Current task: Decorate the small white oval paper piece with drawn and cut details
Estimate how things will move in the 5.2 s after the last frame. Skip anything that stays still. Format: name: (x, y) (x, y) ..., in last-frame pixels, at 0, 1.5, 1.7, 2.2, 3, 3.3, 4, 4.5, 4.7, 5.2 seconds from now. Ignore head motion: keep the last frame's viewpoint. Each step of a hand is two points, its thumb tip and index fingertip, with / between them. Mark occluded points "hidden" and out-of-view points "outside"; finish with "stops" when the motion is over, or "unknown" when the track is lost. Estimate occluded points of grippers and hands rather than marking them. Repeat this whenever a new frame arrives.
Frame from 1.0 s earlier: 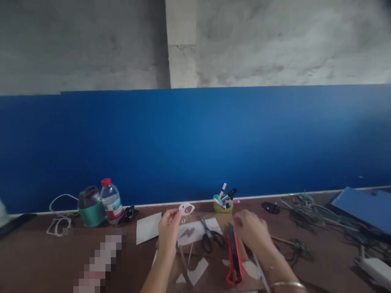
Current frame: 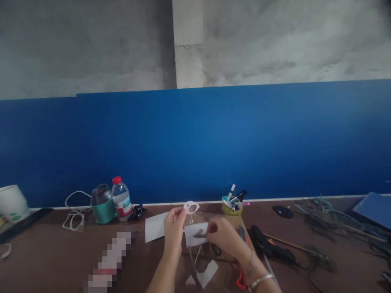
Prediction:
white oval paper cutout: (191, 208) (196, 210) (196, 210) (197, 210) (197, 211) (197, 210) (198, 212) stops
small cardboard strip: (200, 236) hidden (211, 222) (216, 219) (218, 208) (217, 212) (206, 218) stops
left hand: (187, 208)/(186, 209) (191, 211)/(190, 214) (191, 211)/(191, 214) (191, 211)/(191, 214) (192, 212)/(191, 216) stops
right hand: (211, 234)/(208, 235) (220, 215)/(210, 213) (214, 224)/(209, 214) (215, 222)/(212, 220) (218, 208)/(218, 217) (215, 214)/(219, 220) (209, 223)/(212, 216) stops

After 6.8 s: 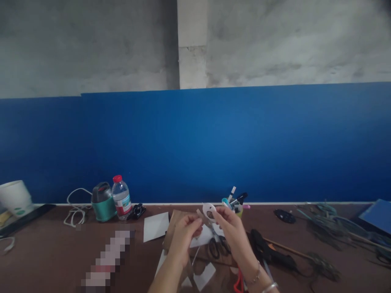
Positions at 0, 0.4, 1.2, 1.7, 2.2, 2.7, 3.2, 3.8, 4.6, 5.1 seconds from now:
right hand: (212, 210)/(212, 214) (211, 212)/(209, 214) (210, 213)/(210, 216) (209, 213)/(209, 216) (209, 213)/(209, 216) (215, 212)/(215, 216) (210, 216)/(210, 222) (210, 213)/(211, 216) stops

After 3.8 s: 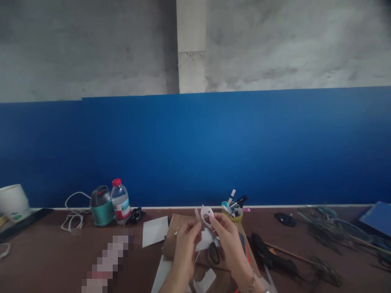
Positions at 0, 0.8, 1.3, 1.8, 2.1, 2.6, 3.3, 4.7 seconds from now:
white oval paper cutout: (207, 215) (207, 215) (206, 216) (206, 216) (208, 214) (206, 239) (203, 241) (204, 246)
small cardboard strip: (198, 216) (198, 217) (197, 218) (197, 218) (199, 218) (188, 233) (190, 228) hidden
left hand: (202, 222)/(200, 226) (204, 224)/(202, 225) (203, 225)/(201, 227) (203, 225)/(202, 228) (196, 221)/(196, 223) (181, 238)/(189, 232) (184, 233)/(192, 225) (205, 232)/(211, 226)
right hand: (210, 217)/(211, 220) (209, 216)/(210, 220) (208, 216)/(209, 220) (209, 216)/(210, 221) (212, 215)/(211, 219) (211, 237)/(206, 237) (207, 237)/(201, 229) (212, 236)/(212, 237)

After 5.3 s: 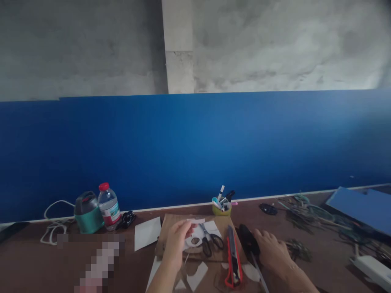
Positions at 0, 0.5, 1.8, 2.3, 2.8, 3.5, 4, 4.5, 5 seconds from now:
white oval paper cutout: (195, 238) (193, 238) (194, 220) (201, 222) (187, 210) stops
small cardboard strip: (197, 221) (195, 219) (201, 228) (201, 232) (191, 218) (187, 215) stops
black hot glue gun: (249, 241) (254, 215) (217, 216) (222, 212) (212, 222) (200, 232) stops
left hand: (192, 220)/(195, 223) (189, 218)/(192, 220) (193, 223)/(193, 208) (196, 227)/(198, 211) (183, 213)/(183, 216) (180, 211)/(180, 213) stops
right hand: (267, 248)/(253, 233) (249, 222)/(247, 216) (210, 222)/(210, 215) (209, 218)/(212, 218) (205, 224)/(205, 224) (199, 238)/(200, 244) stops

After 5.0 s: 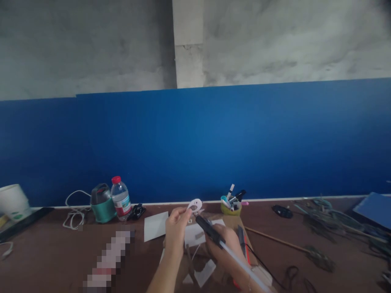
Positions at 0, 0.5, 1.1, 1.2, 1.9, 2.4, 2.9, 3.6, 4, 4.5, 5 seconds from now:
white oval paper cutout: (195, 205) (194, 205) (191, 204) (191, 204) (192, 204) (192, 205) (194, 208) (194, 209) (194, 209) (196, 211) (200, 214)
small cardboard strip: (198, 212) (197, 212) (195, 212) (194, 211) (196, 211) (195, 212) (198, 215) (197, 218) (197, 218) (200, 219) (203, 224)
black hot glue gun: (210, 230) (211, 230) (211, 232) (213, 231) (213, 228) (222, 223) (259, 243) (263, 243) stops
left hand: (191, 209)/(190, 210) (190, 209)/(190, 211) (188, 208)/(188, 209) (187, 207)/(187, 209) (188, 207)/(188, 209) (188, 208)/(188, 209) (190, 211)/(190, 212) (190, 212)/(191, 215) (191, 211)/(190, 216) (193, 212)/(192, 215) (197, 215)/(195, 219)
right hand: (210, 236)/(211, 242) (211, 236)/(212, 243) (211, 237)/(211, 242) (212, 234)/(213, 240) (213, 233)/(213, 238) (225, 231)/(221, 225) (264, 238)/(256, 229) (225, 222)/(220, 222) (222, 221)/(215, 218) (222, 220)/(216, 213) (211, 229)/(208, 228)

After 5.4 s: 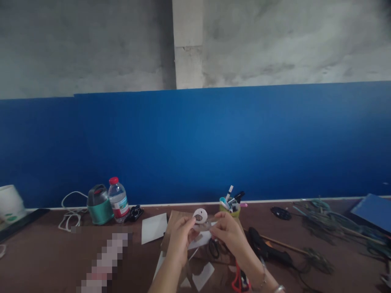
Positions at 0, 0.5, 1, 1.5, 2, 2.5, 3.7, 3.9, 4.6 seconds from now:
left hand: (197, 217)/(195, 222) (199, 218)/(196, 224) (200, 218)/(196, 224) (200, 218)/(197, 224) (198, 218)/(196, 224) (201, 219)/(200, 225) (207, 225)/(205, 229) stops
right hand: (211, 228)/(215, 219) (211, 228)/(217, 221) (213, 228)/(218, 221) (212, 228)/(218, 222) (206, 227)/(208, 230) (205, 227)/(210, 236) stops

